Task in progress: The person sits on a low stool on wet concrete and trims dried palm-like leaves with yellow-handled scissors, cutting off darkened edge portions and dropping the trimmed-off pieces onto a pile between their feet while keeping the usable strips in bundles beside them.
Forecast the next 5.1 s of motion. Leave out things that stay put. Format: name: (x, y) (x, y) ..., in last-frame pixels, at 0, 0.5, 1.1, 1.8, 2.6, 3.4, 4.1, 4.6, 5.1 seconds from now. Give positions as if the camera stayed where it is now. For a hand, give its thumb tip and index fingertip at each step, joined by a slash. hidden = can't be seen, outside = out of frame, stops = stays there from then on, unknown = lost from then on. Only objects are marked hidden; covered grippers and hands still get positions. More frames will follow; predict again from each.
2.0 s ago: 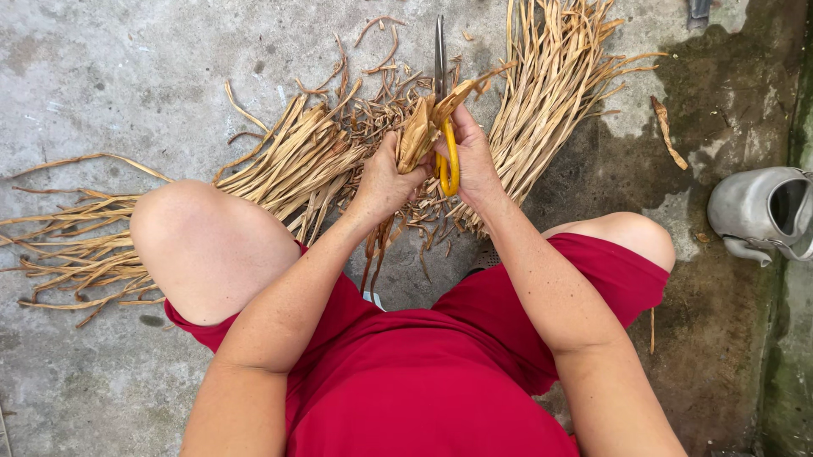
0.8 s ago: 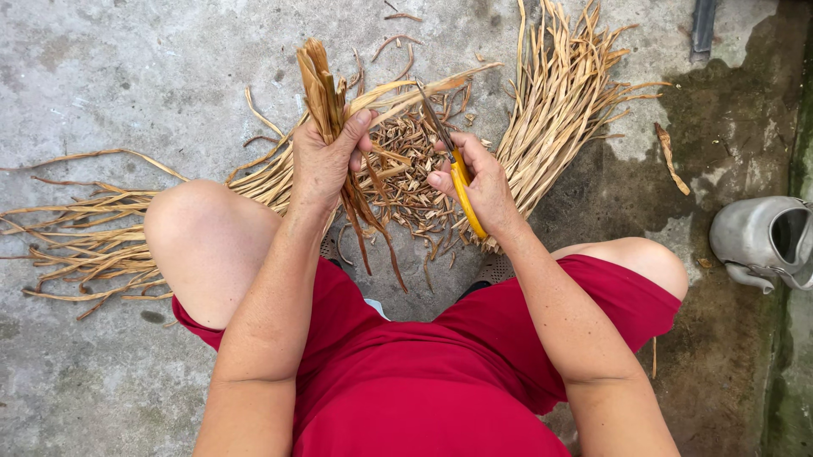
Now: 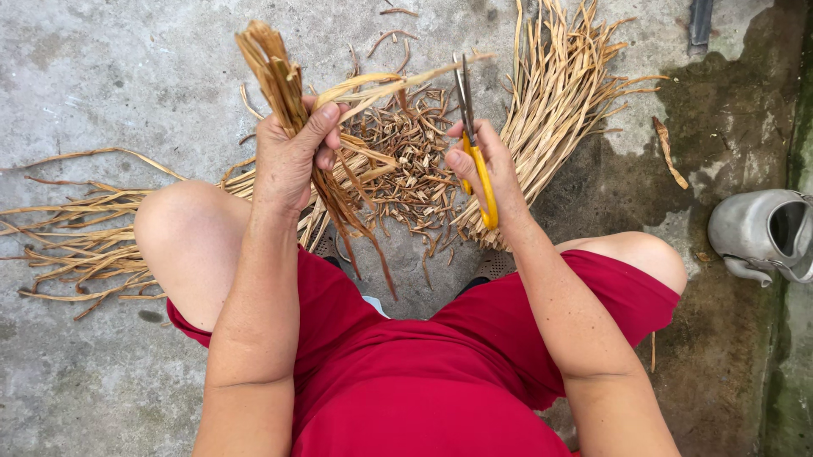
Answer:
yellow-handled scissors: (473, 146) (467, 151) (433, 157) (563, 107) (802, 209) (793, 191) (660, 171) (639, 150) (628, 127)
bunch of dried leaf strips: (305, 142) (272, 136) (251, 152) (275, 112) (564, 144) (522, 165) hidden hidden hidden
left hand: (331, 107)/(337, 109) (297, 100)/(304, 101) (259, 113)/(269, 114) (305, 88)/(284, 91) (601, 131)/(603, 119) (493, 218)/(535, 200) (271, 149)/(269, 143) (315, 172)/(269, 131) (308, 170)/(292, 153)
right hand: (446, 151)/(453, 137) (457, 141)/(444, 154) (446, 141)/(417, 167) (569, 92)/(543, 101) outside/(795, 191) outside/(764, 183) (703, 166)/(645, 161) (669, 149)/(622, 148) (658, 129)/(613, 126)

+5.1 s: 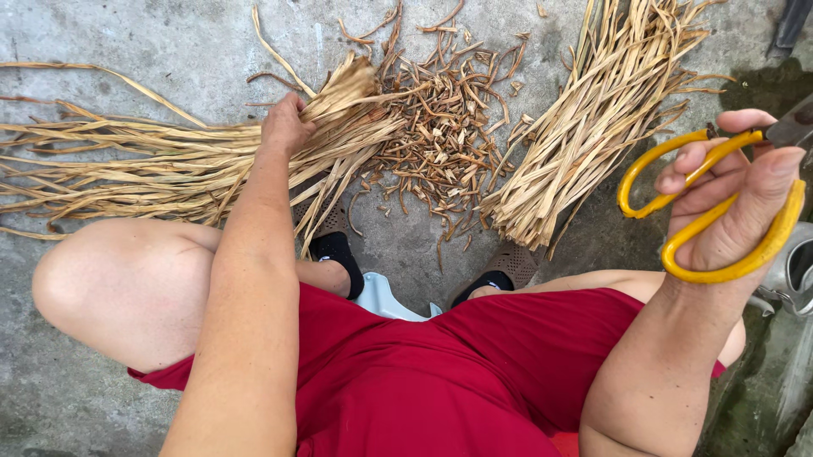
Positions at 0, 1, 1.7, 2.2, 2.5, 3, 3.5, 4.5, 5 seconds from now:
yellow-handled scissors: (743, 171) (749, 172) (643, 125) (684, 97) (721, 111) (770, 162) (562, 166) (576, 172) (608, 155)
bunch of dried leaf strips: (299, 124) (303, 127) (338, 59) (504, 163) (506, 166) (465, 80) (506, 101) (498, 107) (494, 108)
left hand: (327, 123)/(311, 99) (330, 120)/(324, 105) (384, 55)/(355, 37) (525, 195)/(510, 176) (515, 187)/(511, 162) (502, 82)/(500, 77) (533, 114)/(536, 93) (522, 130)/(527, 122) (518, 130)/(521, 121)
right hand: (787, 187)/(720, 161) (779, 188)/(720, 159) (656, 119)/(625, 87) (643, 85)/(672, 60) (680, 95)/(722, 68) (698, 164)/(755, 115) (515, 177)/(541, 136) (525, 181)/(564, 131) (576, 155)/(573, 140)

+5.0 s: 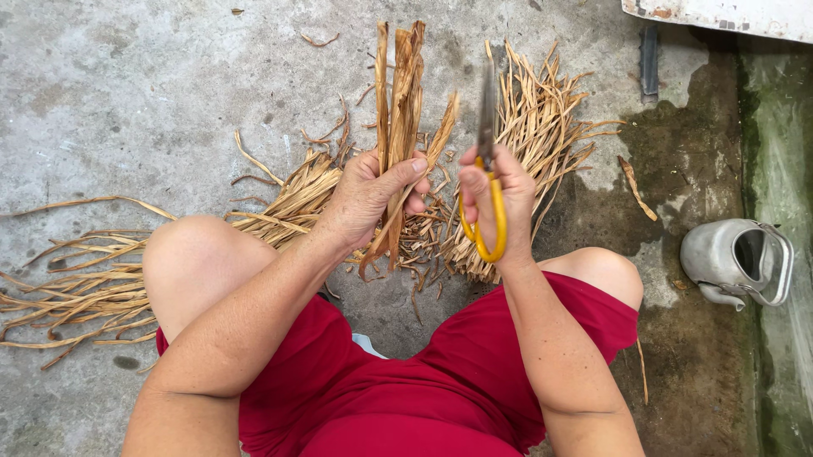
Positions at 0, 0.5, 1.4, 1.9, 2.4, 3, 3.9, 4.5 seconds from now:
yellow-handled scissors: (486, 168) (494, 170) (479, 191) (497, 170) (488, 163) (504, 163) (468, 202) (492, 184)
bunch of dried leaf strips: (399, 152) (425, 182) (372, 151) (368, 154) (426, 192) (379, 164) (351, 147) (392, 173)
left hand: (418, 163)/(424, 159) (451, 194)/(452, 164) (400, 155)/(406, 152) (393, 161)/(398, 153) (449, 212)/(444, 166) (414, 165)/(409, 163) (393, 162)/(393, 156) (409, 177)/(423, 178)
right hand: (461, 170)/(463, 165) (450, 169)/(479, 142) (443, 208)/(458, 166) (467, 180)/(473, 170) (450, 164)/(473, 140) (464, 165)/(482, 141) (436, 220)/(443, 193) (448, 187)/(469, 157)

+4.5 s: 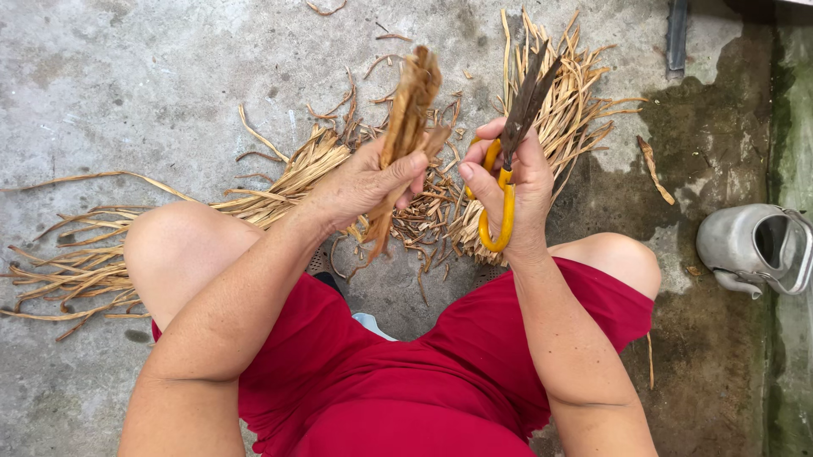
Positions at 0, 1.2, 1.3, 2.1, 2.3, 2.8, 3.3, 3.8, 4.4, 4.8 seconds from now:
yellow-handled scissors: (507, 163) (507, 148) (502, 150) (460, 176) (447, 172) (441, 159) (445, 162) (485, 142) (509, 138) (523, 125)
bunch of dried leaf strips: (400, 150) (409, 160) (407, 156) (373, 136) (384, 135) (379, 135) (378, 137) (391, 148) (425, 158) (413, 169)
left hand: (418, 154)/(433, 156) (427, 157)/(436, 147) (427, 158)/(439, 143) (397, 124)/(403, 117) (409, 131)/(415, 116) (403, 128)/(406, 114) (407, 135)/(410, 123) (422, 147)/(426, 126) (445, 182)/(446, 160) (434, 161)/(443, 153)
right hand: (460, 165)/(482, 134) (462, 150)/(488, 119) (459, 151)/(485, 119) (422, 189)/(446, 142) (407, 183)/(441, 134) (406, 170)/(427, 146) (409, 170)/(431, 151) (446, 144)/(468, 118) (466, 135)/(497, 102) (487, 134)/(504, 97)

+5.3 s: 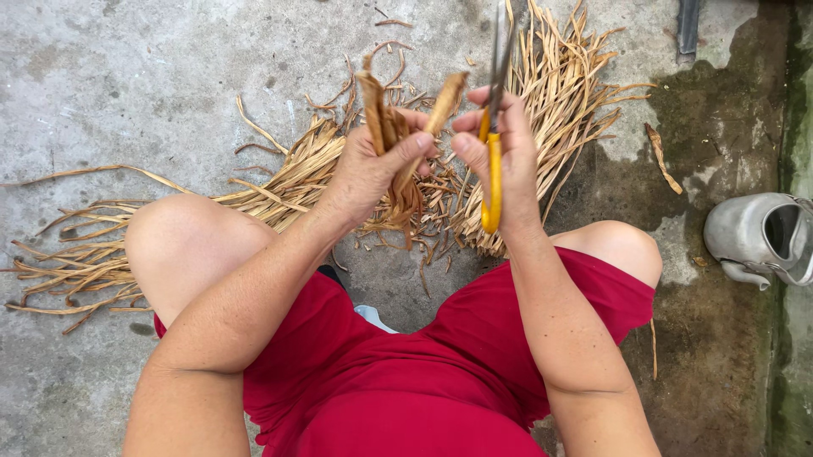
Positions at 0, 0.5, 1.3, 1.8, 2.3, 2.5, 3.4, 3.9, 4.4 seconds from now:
yellow-handled scissors: (492, 129) (448, 149) (483, 139) (509, 126) (478, 155) (471, 163) (487, 136) (514, 122) (471, 161)
bunch of dried leaf strips: (398, 152) (392, 141) (419, 155) (404, 155) (361, 134) (360, 140) (419, 160) (412, 152) (366, 131)
left hand: (425, 139)/(432, 129) (415, 125)/(419, 115) (445, 162)/(433, 133) (433, 141)/(444, 130) (396, 120)/(396, 111) (398, 129)/(398, 122) (452, 177)/(438, 141) (428, 143)/(443, 131) (385, 110)/(391, 101)
right hand: (452, 137)/(471, 99) (415, 163)/(431, 131) (433, 147)/(466, 109) (471, 141)/(489, 101) (440, 177)/(456, 133) (436, 190)/(450, 152) (441, 141)/(469, 108) (471, 132)/(496, 94) (435, 179)/(447, 138)

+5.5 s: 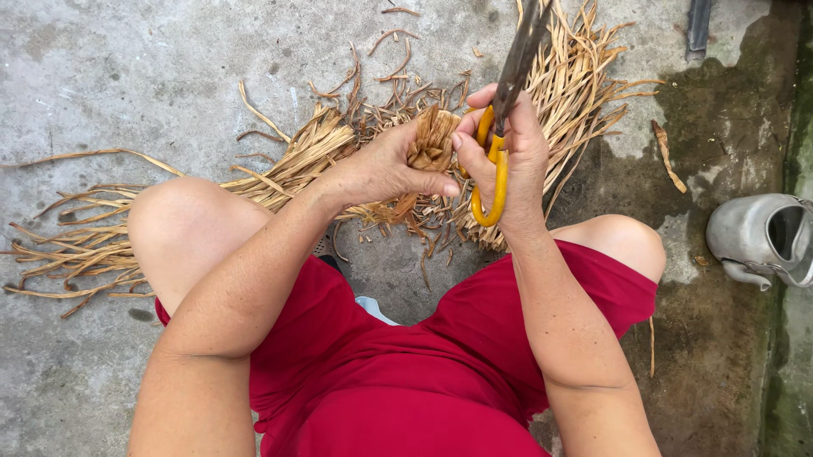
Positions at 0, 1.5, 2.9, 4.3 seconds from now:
yellow-handled scissors: (498, 129) (580, 114) (448, 260) (488, 200)
bunch of dried leaf strips: (428, 150) (531, 99) (344, 101) (384, 71)
left hand: (456, 187)/(465, 138) (438, 84)/(476, 142) outside (423, 96)/(428, 92)
right hand: (457, 136)/(477, 102) (537, 87)/(590, 43) (452, 271)/(450, 231) (459, 211)/(467, 169)

